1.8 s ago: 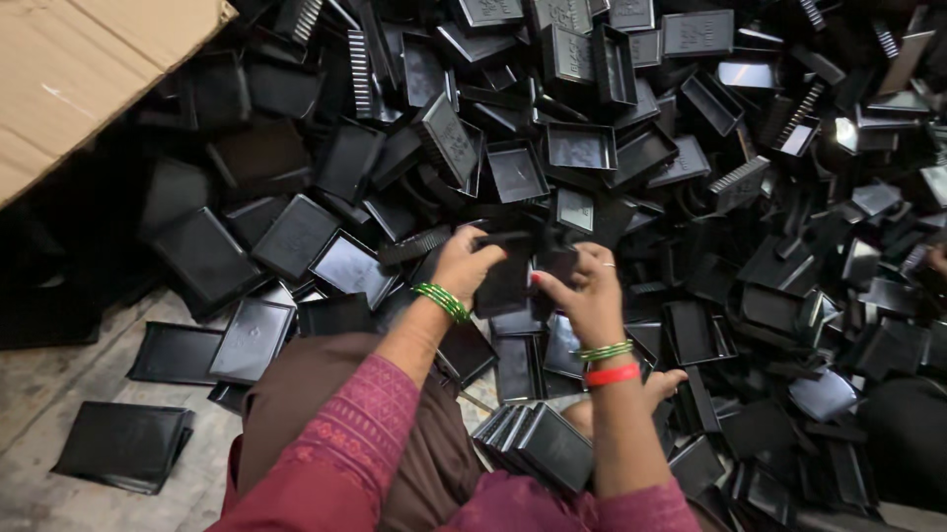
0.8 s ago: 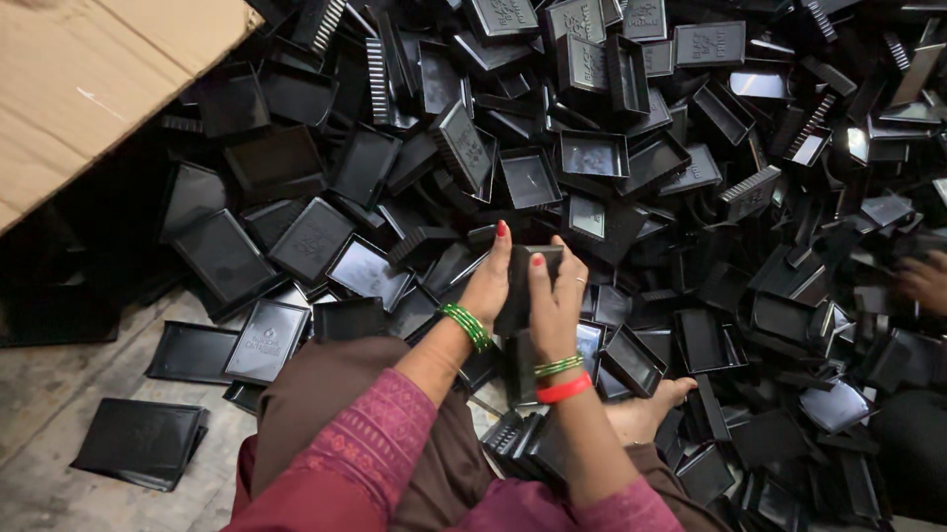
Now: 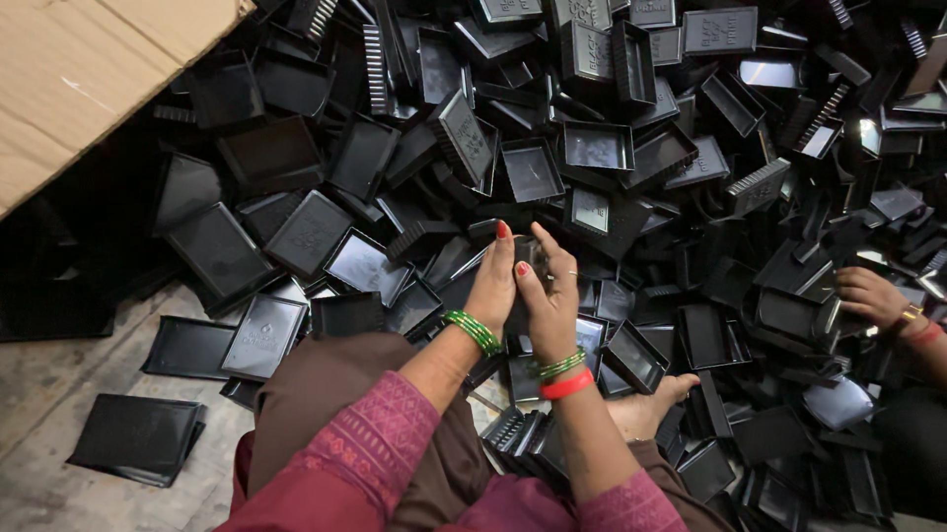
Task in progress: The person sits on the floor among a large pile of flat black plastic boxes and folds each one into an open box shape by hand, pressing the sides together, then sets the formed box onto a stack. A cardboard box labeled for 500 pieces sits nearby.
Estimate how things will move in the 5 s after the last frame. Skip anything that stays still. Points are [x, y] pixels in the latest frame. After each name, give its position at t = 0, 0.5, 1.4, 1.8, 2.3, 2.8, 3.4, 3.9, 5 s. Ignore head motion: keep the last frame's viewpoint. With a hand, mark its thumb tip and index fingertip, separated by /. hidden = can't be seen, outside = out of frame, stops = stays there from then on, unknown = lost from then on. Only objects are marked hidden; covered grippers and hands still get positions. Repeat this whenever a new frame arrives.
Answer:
black plastic box half: [521, 273] [571, 314] hidden hidden hidden hidden hidden hidden hidden
black plastic box half: [530, 263] [577, 310] hidden hidden hidden hidden hidden hidden hidden
stack of black plastic boxes: [530, 440] [530, 440] [530, 440] [530, 440] [530, 440] [530, 440] [530, 440] [530, 440] [625, 477]
black plastic box half: hidden hidden [499, 290] [503, 266] [522, 297] [524, 302] [551, 327] [572, 340] hidden
black plastic box half: hidden hidden hidden [574, 300] [540, 294] [538, 291] [554, 324] [575, 339] hidden
left hand: [498, 232]/[530, 245] [582, 303]/[559, 310] [503, 282]/[501, 277] [508, 228]/[518, 239] [500, 249]/[528, 266] [502, 261]/[528, 263] [564, 300]/[543, 300] [554, 363]/[500, 332] [536, 393]/[505, 343]
right hand: [520, 271]/[534, 236] [611, 276]/[597, 289] [505, 317]/[540, 294] [588, 286]/[591, 283] [558, 275]/[562, 251] [523, 275]/[535, 258] [581, 287]/[569, 293] [558, 311]/[593, 323] [630, 394]/[582, 374]

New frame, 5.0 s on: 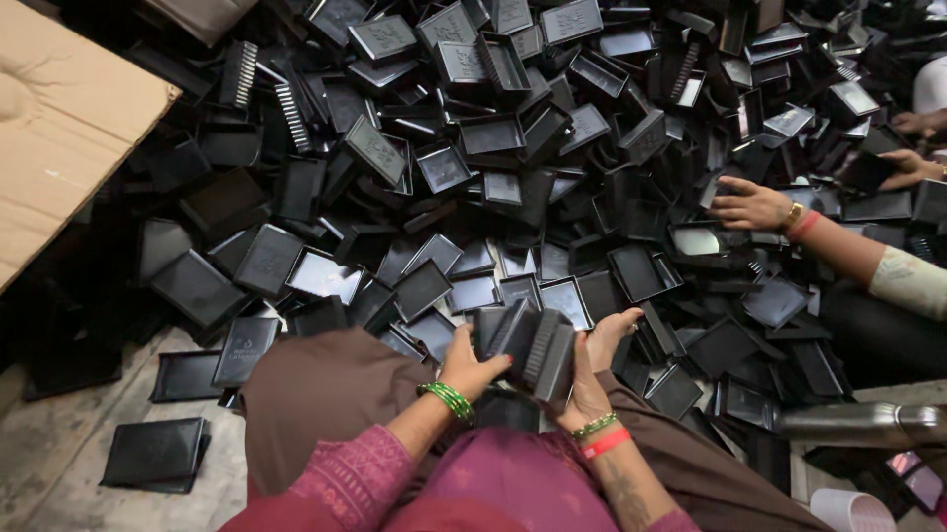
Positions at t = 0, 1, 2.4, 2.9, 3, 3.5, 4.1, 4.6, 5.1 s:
stack of black plastic boxes: [525, 350] [613, 417] hidden hidden hidden hidden hidden hidden hidden
shiny black plastic tray: [324, 276] [324, 276] [324, 276] [324, 276] [324, 276] [324, 276] [319, 272] [395, 258] [473, 244]
black plastic tray: [491, 136] [491, 136] [491, 136] [491, 136] [491, 136] [491, 136] [491, 136] [490, 126] [488, 248]
left hand: [506, 356]/[471, 321] [535, 405]/[548, 374] outside [441, 303]/[431, 293] [491, 340]/[472, 320] [400, 269]/[345, 269] [377, 227]/[345, 242] [415, 268]/[373, 257] [484, 262]/[479, 254]
right hand: [581, 332]/[541, 328] [665, 412]/[617, 392] outside [591, 279]/[571, 279] [593, 286]/[579, 285] [452, 367]/[452, 345] [495, 198]/[497, 189] [510, 150]/[518, 133] [506, 231]/[483, 232]

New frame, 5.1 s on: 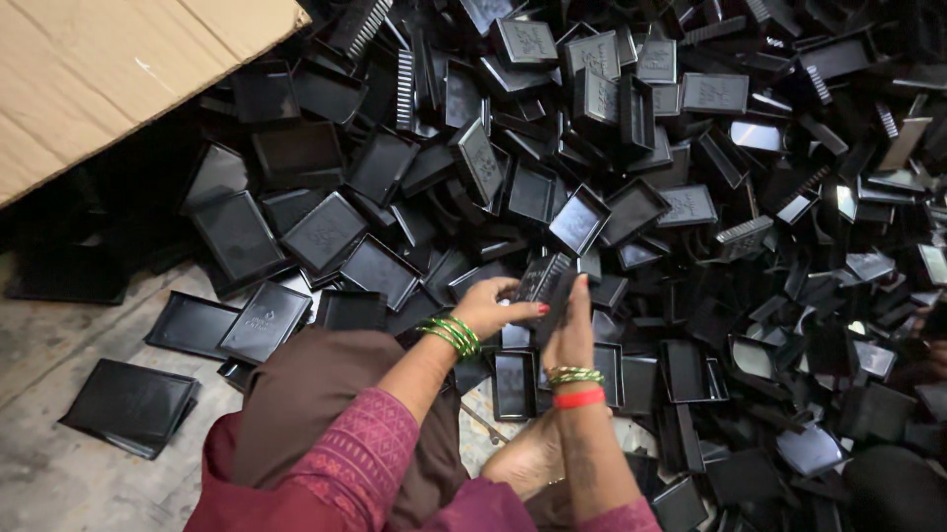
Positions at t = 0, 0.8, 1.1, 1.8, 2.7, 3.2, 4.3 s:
shiny black plastic tray: [540, 285] [550, 294] [558, 307] [479, 430] stops
black plastic tray: [555, 296] [561, 290] [564, 303] [479, 430] stops
black plastic box lid: hidden hidden hidden [509, 328] [517, 336] [566, 338] [567, 322]
black plastic tray: [557, 360] [557, 360] [557, 360] [557, 360] [571, 389] [590, 421] [577, 322]
left hand: [544, 307]/[535, 292] [548, 330]/[542, 289] [554, 338]/[540, 314] [496, 336]/[507, 313] [511, 341]/[510, 340] [547, 317]/[556, 329] [580, 329]/[561, 293]
right hand: [575, 281]/[548, 271] [596, 283]/[563, 262] [599, 281]/[555, 291] [482, 400]/[506, 411] [603, 365]/[610, 363] [567, 428]/[598, 393] [609, 317]/[589, 293]

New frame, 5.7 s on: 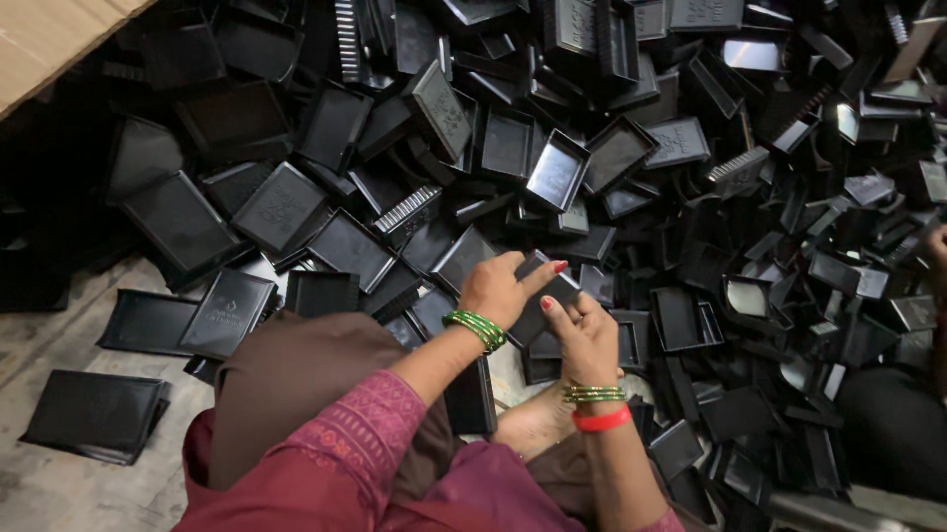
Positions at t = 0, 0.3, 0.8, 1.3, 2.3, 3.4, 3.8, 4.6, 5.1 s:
black plastic box lid: [539, 299] [477, 404] [470, 395] stops
black plastic tray: [543, 301] [478, 397] [473, 388] [479, 389] [479, 389] [479, 389] hidden hidden hidden
black plastic box lid: [463, 259] [475, 251] [480, 249] [529, 263] [569, 274] [548, 299] [520, 337] [491, 379] [491, 379]
black plastic tray: hidden [543, 323] [543, 323] [540, 318] [581, 286] [551, 304] [522, 339] hidden hidden
black plastic box half: hidden hidden hidden hidden hidden hidden hidden [487, 282] [498, 262]
left hand: [557, 267]/[520, 283] [512, 253]/[471, 238] [493, 273]/[456, 227] [537, 285]/[523, 278] [575, 305]/[558, 273] [568, 284]/[540, 259] [540, 267]/[511, 284] [482, 249]/[481, 250] [502, 232]/[500, 232]
right hand: [548, 304]/[552, 301] [495, 375]/[505, 361] [476, 370]/[501, 344] [563, 304]/[571, 301] [625, 271]/[598, 246] [596, 271]/[563, 252] [521, 335]/[533, 317] [564, 303]/[584, 296] [585, 294]/[594, 296]

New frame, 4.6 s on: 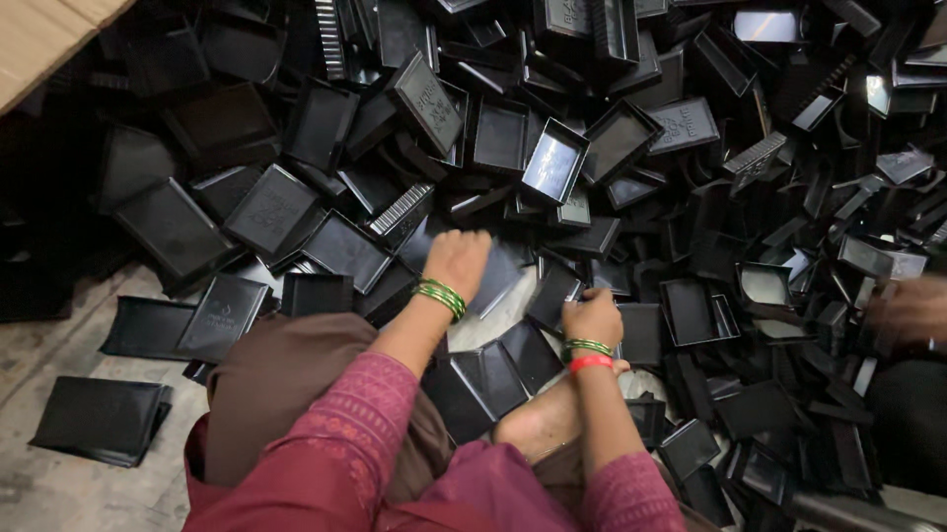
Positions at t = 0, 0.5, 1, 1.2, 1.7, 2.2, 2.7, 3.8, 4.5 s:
black plastic box half: [491, 278] [498, 258] [525, 279] [521, 274] [518, 276] [514, 277] [532, 286] [532, 348] [532, 348]
black plastic box half: [556, 296] [568, 293] [578, 265] [601, 267] [536, 268] [525, 272] [537, 286] [532, 348] [532, 348]
black plastic box half: hidden hidden hidden hidden hidden hidden hidden [547, 173] [513, 303]
black plastic box half: hidden hidden hidden hidden hidden hidden hidden [584, 329] [567, 312]
left hand: [483, 245]/[483, 246] [501, 227]/[500, 227] [545, 253]/[560, 257] [504, 213]/[553, 244] [488, 215]/[541, 242] [490, 217]/[534, 250] [539, 238]/[508, 258] [542, 219]/[544, 215] [529, 256]/[529, 264]
right hand: [571, 297]/[593, 290] [592, 288]/[601, 290] [591, 263]/[596, 248] [622, 264]/[633, 246] [527, 272]/[554, 239] [515, 281]/[533, 248] [541, 289]/[548, 261] [549, 331]/[558, 327] [579, 301]/[553, 287]

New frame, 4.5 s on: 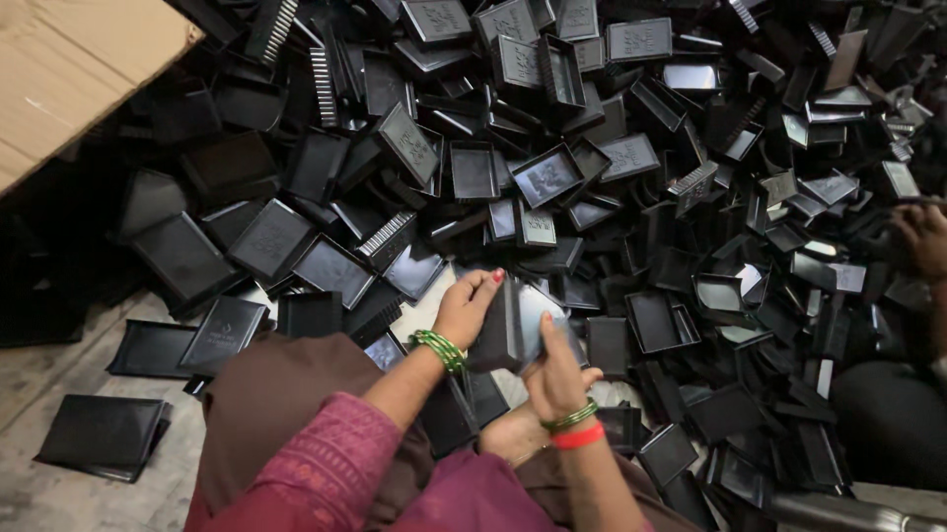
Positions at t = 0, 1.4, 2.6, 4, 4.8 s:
black plastic box half: [493, 321] [523, 288] [552, 350] hidden hidden
black plastic box half: [542, 325] [529, 289] [552, 350] hidden hidden
black plastic box lid: hidden hidden [462, 249] [538, 303] [507, 365]
black plastic box half: hidden hidden [572, 306] [545, 302] [507, 365]
left hand: [505, 277]/[506, 286] [535, 280]/[519, 252] [459, 244]/[467, 239] [550, 319]/[529, 309] [417, 159]/[419, 124]
right hand: [552, 315]/[529, 304] [555, 291]/[543, 275] [560, 314]/[584, 293] [574, 277]/[568, 288] [572, 294]/[599, 277]

